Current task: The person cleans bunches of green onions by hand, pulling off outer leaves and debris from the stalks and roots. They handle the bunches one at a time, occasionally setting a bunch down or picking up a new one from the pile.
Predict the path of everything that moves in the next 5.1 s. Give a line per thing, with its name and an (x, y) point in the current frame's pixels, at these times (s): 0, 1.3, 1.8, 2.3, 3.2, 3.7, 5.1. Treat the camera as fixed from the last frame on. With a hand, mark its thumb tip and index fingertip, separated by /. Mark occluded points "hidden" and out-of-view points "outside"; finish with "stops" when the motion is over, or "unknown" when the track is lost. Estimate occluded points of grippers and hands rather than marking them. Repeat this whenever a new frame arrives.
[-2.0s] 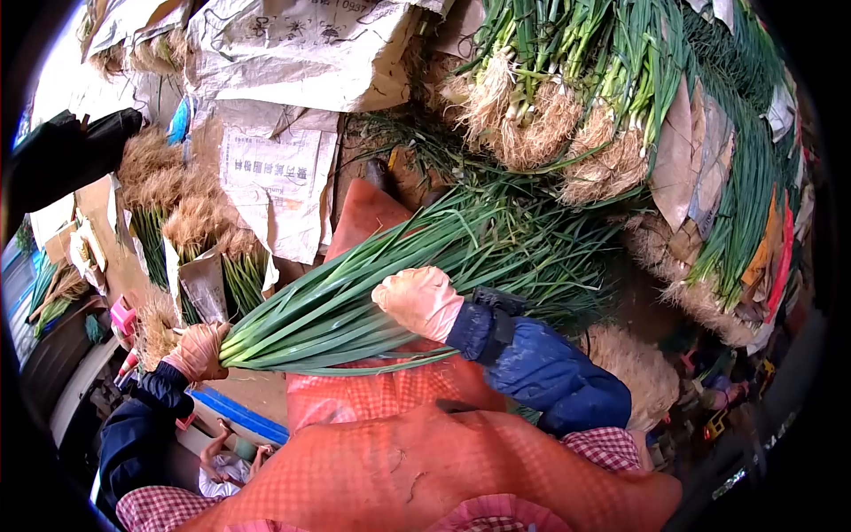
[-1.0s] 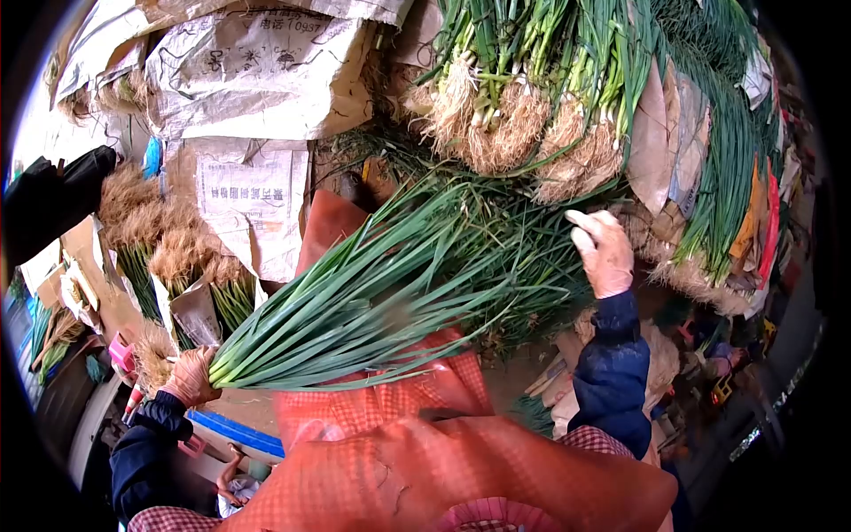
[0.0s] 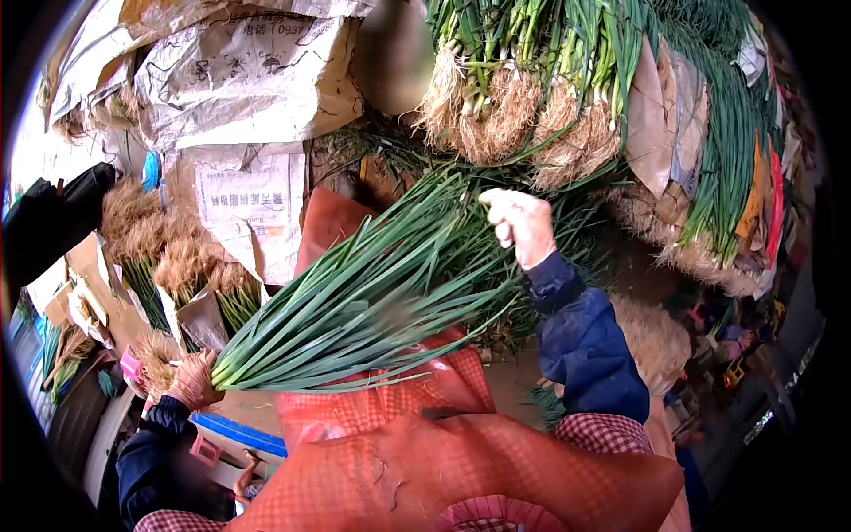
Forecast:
right hand: (498, 205)/(485, 201) (461, 199)/(453, 189) (462, 227)/(448, 198) (456, 188)/(459, 191) (513, 304)/(507, 301) (548, 260)/(545, 257) (456, 183)/(463, 189)

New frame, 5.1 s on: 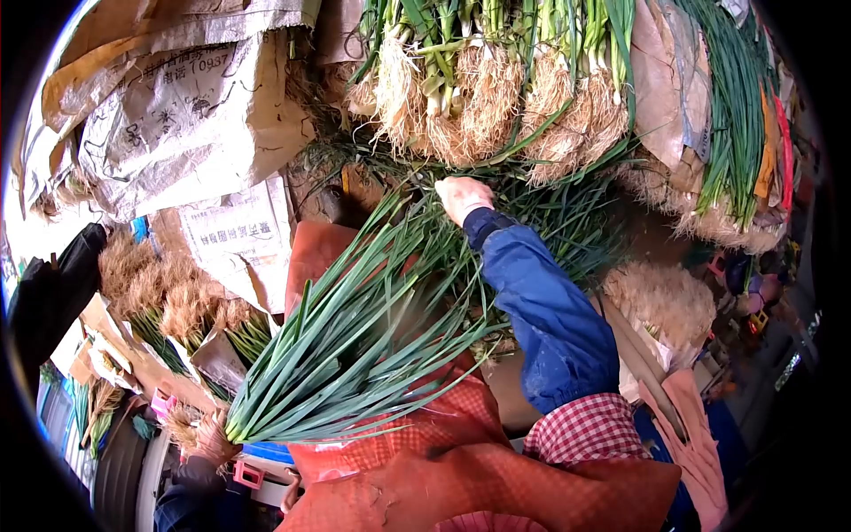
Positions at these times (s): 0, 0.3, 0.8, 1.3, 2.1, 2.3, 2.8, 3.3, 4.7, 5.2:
large bunch of green onions: (326, 352) (327, 353) (324, 351) (328, 348) (187, 461) (122, 516) hidden hidden hidden hidden
left hand: (243, 443)/(231, 413) (241, 443)/(229, 412) (243, 443)/(230, 410) (248, 441)/(236, 406) (266, 514)/(267, 505) (204, 528)/(196, 503) unknown
right hand: (440, 190)/(449, 195) (429, 229)/(432, 227) (430, 186)/(417, 168) (443, 207)/(449, 210) (550, 289)/(551, 280) (545, 323)/(545, 307) (494, 272)/(480, 270) (378, 320)/(388, 300) (564, 30)/(559, 24) outside/(433, 17)

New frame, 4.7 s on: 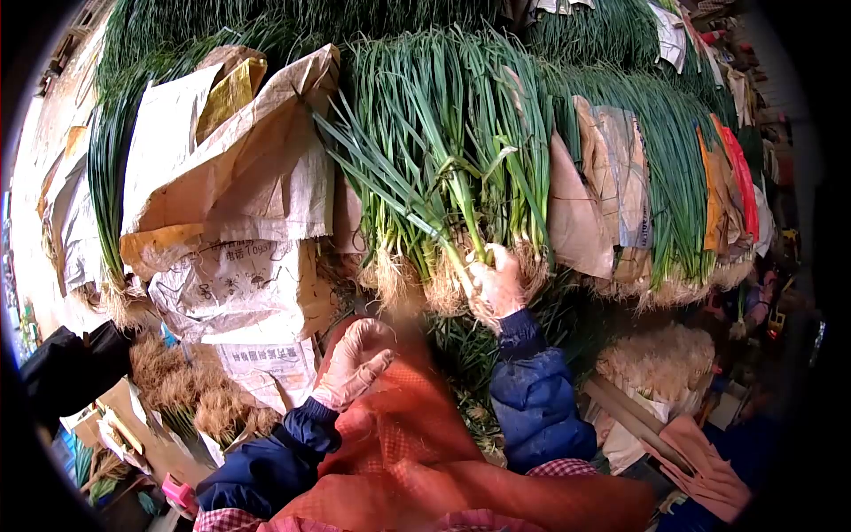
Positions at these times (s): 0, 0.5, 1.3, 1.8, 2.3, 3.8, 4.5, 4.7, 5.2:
small bunch of green onions: (445, 219) (380, 253) (387, 300) (403, 260) (430, 271) (129, 257) (327, 270) (319, 275) (312, 280)
left hand: (392, 357)/(388, 336) (374, 344)/(366, 335) (364, 435)/(347, 421) (406, 354)/(413, 357) (434, 371)/(437, 368) (150, 380)/(141, 326) (363, 345)/(358, 343) (354, 350)/(349, 352) (347, 355)/(341, 353)
right hand: (471, 264)/(471, 256) (404, 246)/(405, 255) (409, 156)/(399, 161) (422, 274)/(406, 289) (464, 371)/(471, 379) (497, 393)/(504, 385) (444, 336)/(448, 320) (420, 287)/(431, 271) (462, 284)/(458, 286)

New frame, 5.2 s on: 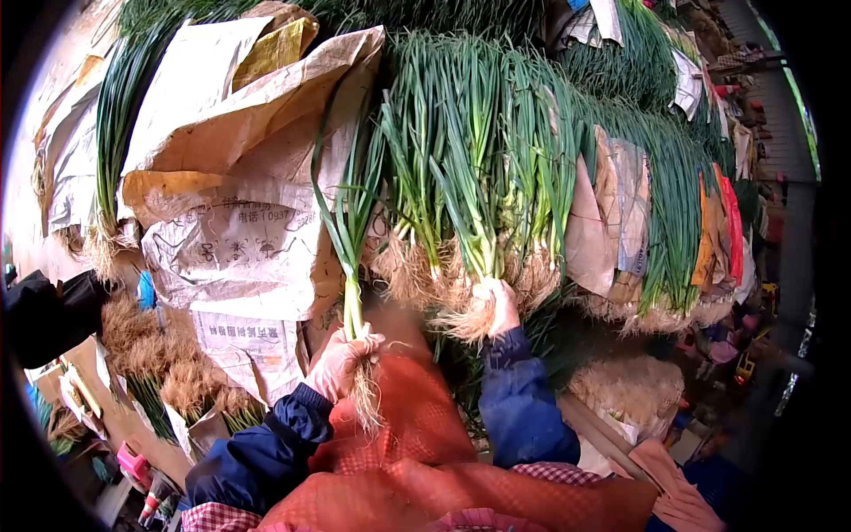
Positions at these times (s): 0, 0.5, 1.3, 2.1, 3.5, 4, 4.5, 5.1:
small bunch of green onions: (350, 253) (404, 264) (395, 270) (395, 269) (412, 275) (410, 273) (405, 275) (404, 258)
left hand: (378, 337)/(370, 334) (415, 339)/(410, 326) (377, 356)/(380, 340) (383, 342)/(392, 337) (418, 342)/(424, 340) (421, 351)/(420, 330) (412, 354)/(419, 336) (408, 313)/(423, 306)
right hand: (488, 280)/(484, 282) (446, 274)/(446, 273) (429, 288)/(428, 281) (425, 315)/(425, 321) (462, 316)/(460, 312) (454, 334)/(445, 331) (448, 313)/(439, 316) (457, 341)/(433, 322)

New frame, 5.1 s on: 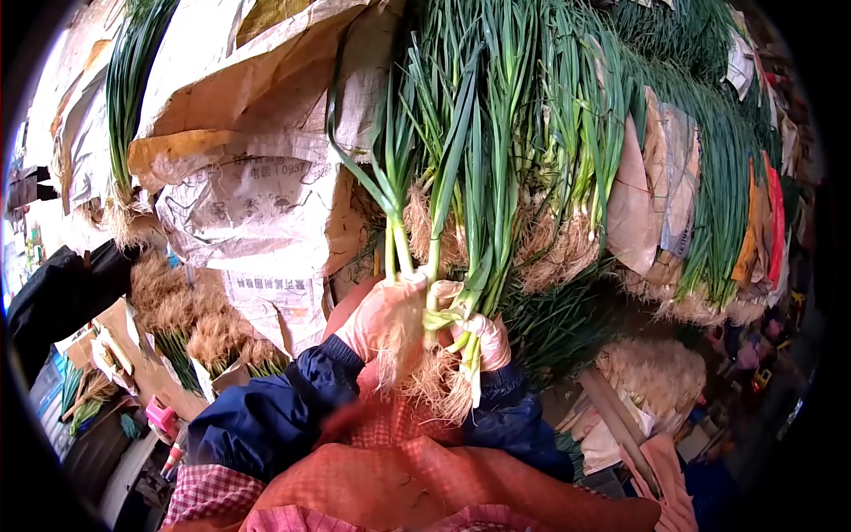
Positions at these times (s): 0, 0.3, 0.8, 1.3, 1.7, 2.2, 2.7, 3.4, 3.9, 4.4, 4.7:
small bunch of green onions: (416, 219) (417, 206) (432, 182) (397, 214) (376, 184) (389, 202) (374, 205) (364, 177) (398, 169) (394, 187) (388, 189)
left hand: (417, 283)/(437, 274) (441, 269)/(449, 273) (437, 245)/(441, 254) (396, 322)/(408, 316) (390, 283)/(397, 277) (413, 303)/(412, 284) (398, 294)/(397, 273) (385, 278)/(390, 256) (406, 278)/(413, 264) (404, 282)/(409, 276) (412, 293)/(411, 280)
right hand: (468, 322)/(446, 295) (489, 325)/(464, 327) (554, 431)/(545, 428) (402, 264)/(391, 250) (426, 213)/(433, 195) (410, 282)/(405, 279) (437, 296)/(434, 284) (522, 409)/(532, 398) (597, 230)/(636, 202) (512, 203)/(515, 212) (485, 173)/(497, 176)

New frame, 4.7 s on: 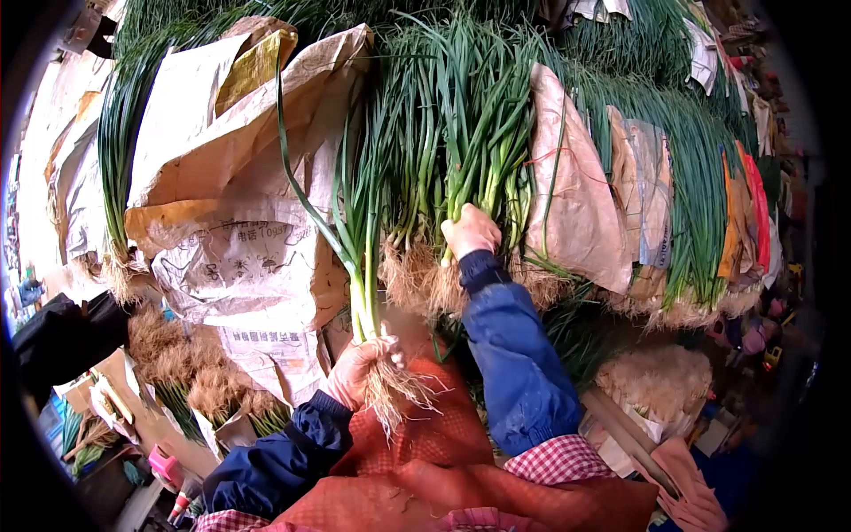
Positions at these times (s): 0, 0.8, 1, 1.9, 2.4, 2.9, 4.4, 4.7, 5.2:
small bunch of green onions: (359, 253) (396, 264) (401, 258) (366, 269) (377, 268) (363, 252) (422, 264) (416, 266) (412, 256)
left hand: (388, 344)/(387, 331) (403, 348)/(409, 326) (415, 341)/(414, 332) (387, 353)/(389, 342) (388, 345)/(401, 342) (380, 364)/(391, 337) (457, 344)/(454, 342) (455, 341)/(451, 340) (440, 331)/(439, 327)
right hand: (451, 224)/(462, 225) (457, 299)/(446, 301) (429, 312)/(421, 313) (414, 306)/(422, 307) (432, 301)/(426, 300) (539, 410)/(542, 403) (503, 323)/(489, 330) (512, 341)/(504, 352) (629, 372)/(617, 386)

